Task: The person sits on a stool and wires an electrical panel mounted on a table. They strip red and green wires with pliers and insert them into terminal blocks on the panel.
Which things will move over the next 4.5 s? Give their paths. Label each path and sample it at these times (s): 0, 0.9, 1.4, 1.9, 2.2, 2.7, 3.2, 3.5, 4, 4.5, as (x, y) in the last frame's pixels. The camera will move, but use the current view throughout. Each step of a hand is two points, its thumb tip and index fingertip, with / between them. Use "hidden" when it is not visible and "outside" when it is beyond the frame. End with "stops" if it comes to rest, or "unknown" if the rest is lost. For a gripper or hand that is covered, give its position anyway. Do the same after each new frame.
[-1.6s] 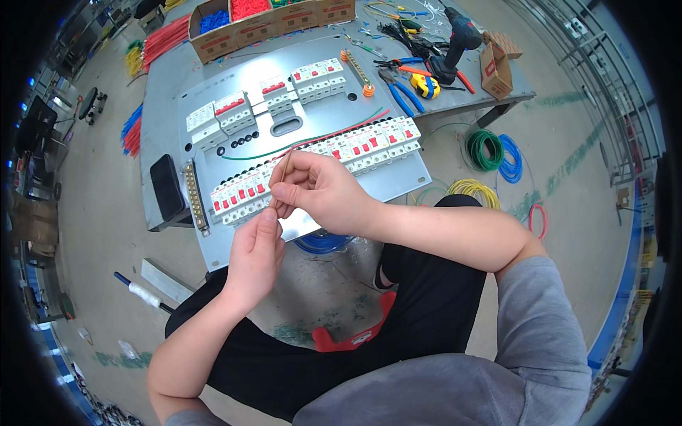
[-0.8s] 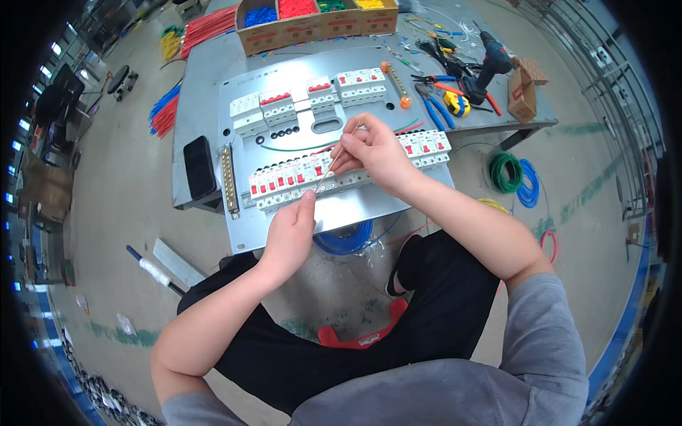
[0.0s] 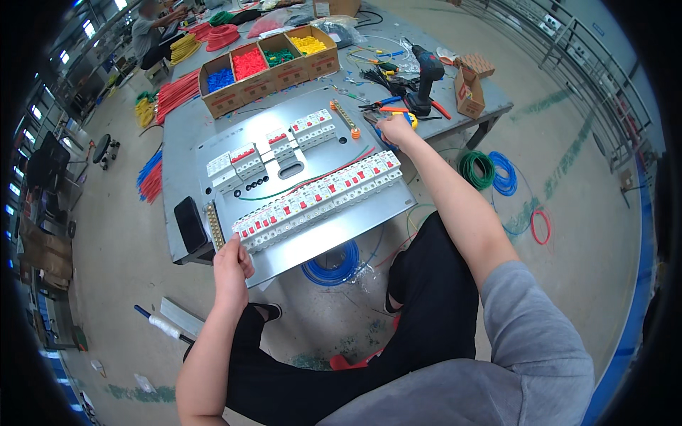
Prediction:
thin loose loop of green wire: (422, 216) (422, 216) (422, 216) (422, 216) (422, 216) (422, 216) (442, 283) (432, 294) (520, 282) (561, 308)
left hand: (234, 235)/(237, 257) (276, 220)/(271, 243) (358, 270)/(353, 266) (396, 316)/(402, 299) (386, 319)/(392, 302) (384, 320)/(389, 305) (385, 318)/(393, 303) (395, 312)/(402, 298) (404, 301)/(414, 289) (406, 299)/(416, 289)
right hand: (376, 124)/(377, 131) (397, 110)/(403, 115) (418, 309)/(418, 303) (414, 275)/(413, 266) (471, 292)/(472, 282) (434, 315)/(437, 307) (418, 294)/(425, 292) (426, 304)/(427, 311) (548, 276)/(535, 285) (595, 280)/(595, 279)

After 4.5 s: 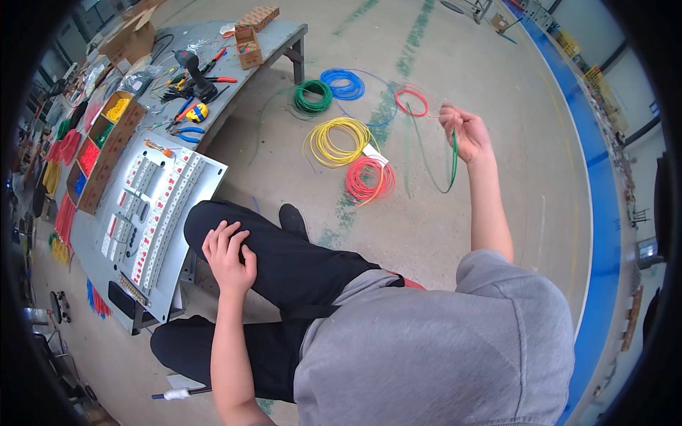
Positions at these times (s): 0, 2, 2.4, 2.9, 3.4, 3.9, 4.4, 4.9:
thin loose loop of green wire: (437, 154) (202, 392) outside (206, 366) (218, 345) (217, 316) (220, 301) (222, 296)
left hand: (244, 248)/(245, 235) outside outside/(178, 418) (218, 338)/(235, 345) (238, 325)/(254, 334) (269, 299)/(265, 313) (254, 286)/(248, 293) (278, 288)/(266, 290)

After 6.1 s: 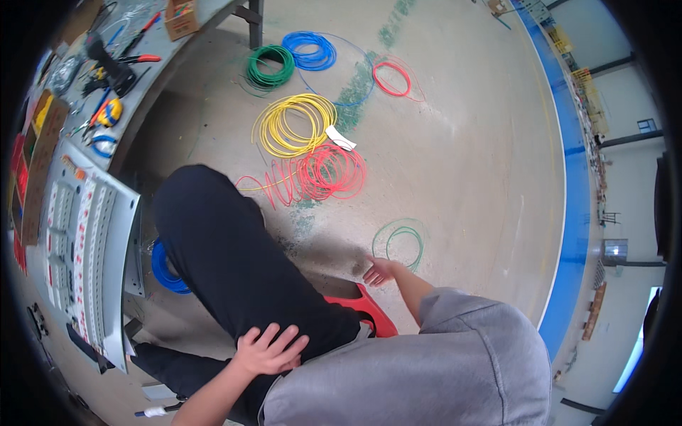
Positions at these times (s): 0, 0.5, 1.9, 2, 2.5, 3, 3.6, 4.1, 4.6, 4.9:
small red wire coil: (392, 79) (392, 79) (413, 180) (410, 195) (386, 158) outside hidden (151, 418) (124, 368) (114, 349)
loose red wire coil with white tag: (325, 171) (325, 171) (325, 171) (325, 171) (325, 171) (325, 171) (325, 171) (325, 171) (338, 164) (374, 160)
left hand: (297, 353)/(303, 335) (299, 371)/(308, 347) (285, 348)/(295, 335) (287, 360)/(297, 349) (305, 336)/(317, 324) outside outside unknown
right hand: (364, 255)/(363, 275) (395, 111)/(413, 97) (401, 189)/(404, 188) (395, 202)/(398, 204) (447, 172)/(435, 185) (285, 409)/(251, 401) (267, 255)/(257, 221) (272, 230)/(273, 209) (326, 190)/(333, 169) (362, 171)/(376, 161)

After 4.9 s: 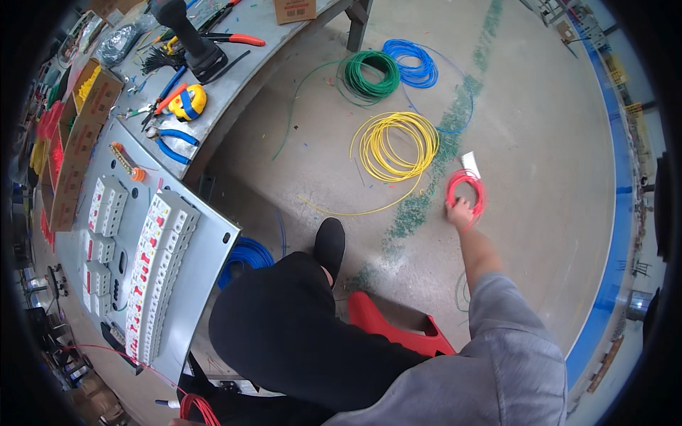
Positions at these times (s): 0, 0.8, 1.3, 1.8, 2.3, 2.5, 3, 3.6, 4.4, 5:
small red wire coil: (198, 410) outside outside outside outside outside outside outside (310, 382) (307, 342)
loose red wire coil with white tag: (466, 196) (493, 210) stops
yellow wire coil: (396, 147) (402, 157) (407, 183) (423, 160) (377, 250) stops
right hand: (449, 203)/(462, 195) (369, 226)/(370, 221) (375, 209)/(386, 208) (376, 252)/(386, 237) (404, 212)/(404, 209) outside (342, 377)/(337, 364) (584, 184)/(519, 184) (601, 247)/(592, 254) unknown

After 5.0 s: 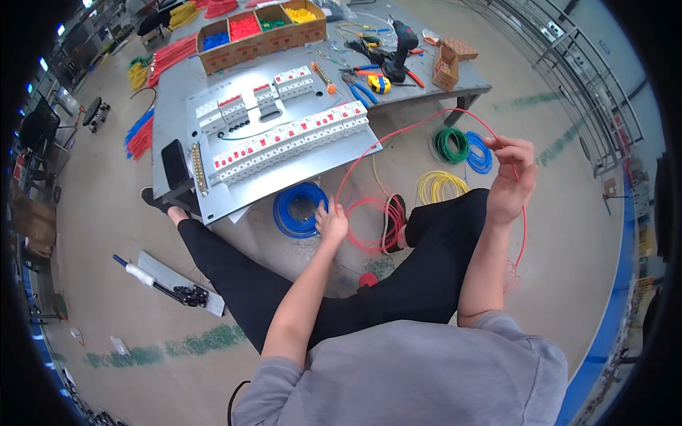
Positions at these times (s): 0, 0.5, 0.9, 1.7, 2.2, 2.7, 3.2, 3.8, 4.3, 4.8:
small red wire coil: (375, 225) (364, 228) (348, 246) (346, 238) (360, 237) (374, 237) (378, 238) (385, 224) (362, 232) (356, 197)
left hand: (337, 203)/(331, 200) (358, 212)/(363, 217) (339, 204)/(350, 215) (368, 236)/(377, 242) (355, 235)/(363, 244) (346, 227)/(351, 237) (350, 227)/(356, 236) (244, 171)/(259, 193) (75, 214)/(86, 220) (213, 153)/(244, 175)
right hand: (541, 169)/(498, 152) (507, 126)/(474, 140) (362, 160)/(352, 165) (431, 99)/(416, 94) (418, 100)/(407, 97) (397, 110)/(388, 110) (428, 102)/(418, 105) (304, 216)/(297, 251) (338, 216)/(339, 221) (328, 227)/(327, 232)

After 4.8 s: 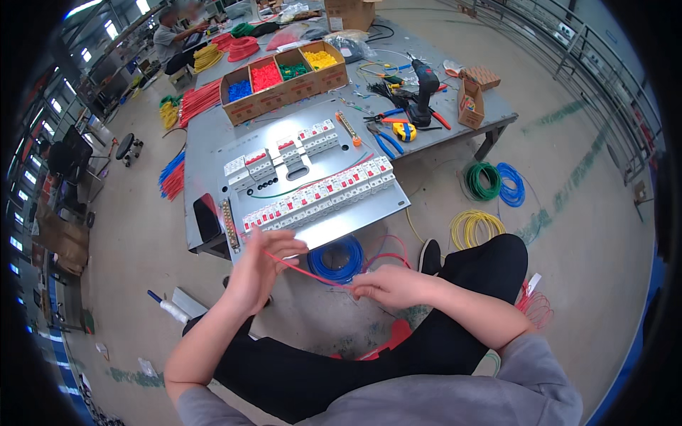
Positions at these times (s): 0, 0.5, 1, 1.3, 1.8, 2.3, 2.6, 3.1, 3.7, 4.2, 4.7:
short bare copper wire: hidden hidden hidden hidden hidden (302, 240) (294, 228) (290, 221) hidden hidden hidden
small red wire coil: (387, 266) (366, 259) (354, 253) (360, 252) (362, 256) (358, 280) (354, 276) (348, 271) (337, 269) (343, 267) (361, 269)
left hand: (249, 225)/(279, 245) (180, 217)/(194, 245) (217, 217)/(230, 243) (258, 210)/(272, 213) (268, 207)/(280, 209) (275, 209)/(286, 206) (274, 203)/(285, 196) (269, 198)/(278, 192) (242, 186)/(257, 224) (246, 193)/(249, 220) (244, 185)/(249, 210)
right hand: (359, 291)/(359, 295) (381, 287)/(386, 292) (391, 170)/(394, 172) (378, 146)/(385, 144) (387, 138)/(394, 137) (327, 261)/(333, 262) (318, 256)/(326, 260) (308, 242)/(307, 254) (315, 247)/(312, 261) (312, 247)/(309, 257) (323, 234)/(321, 236)

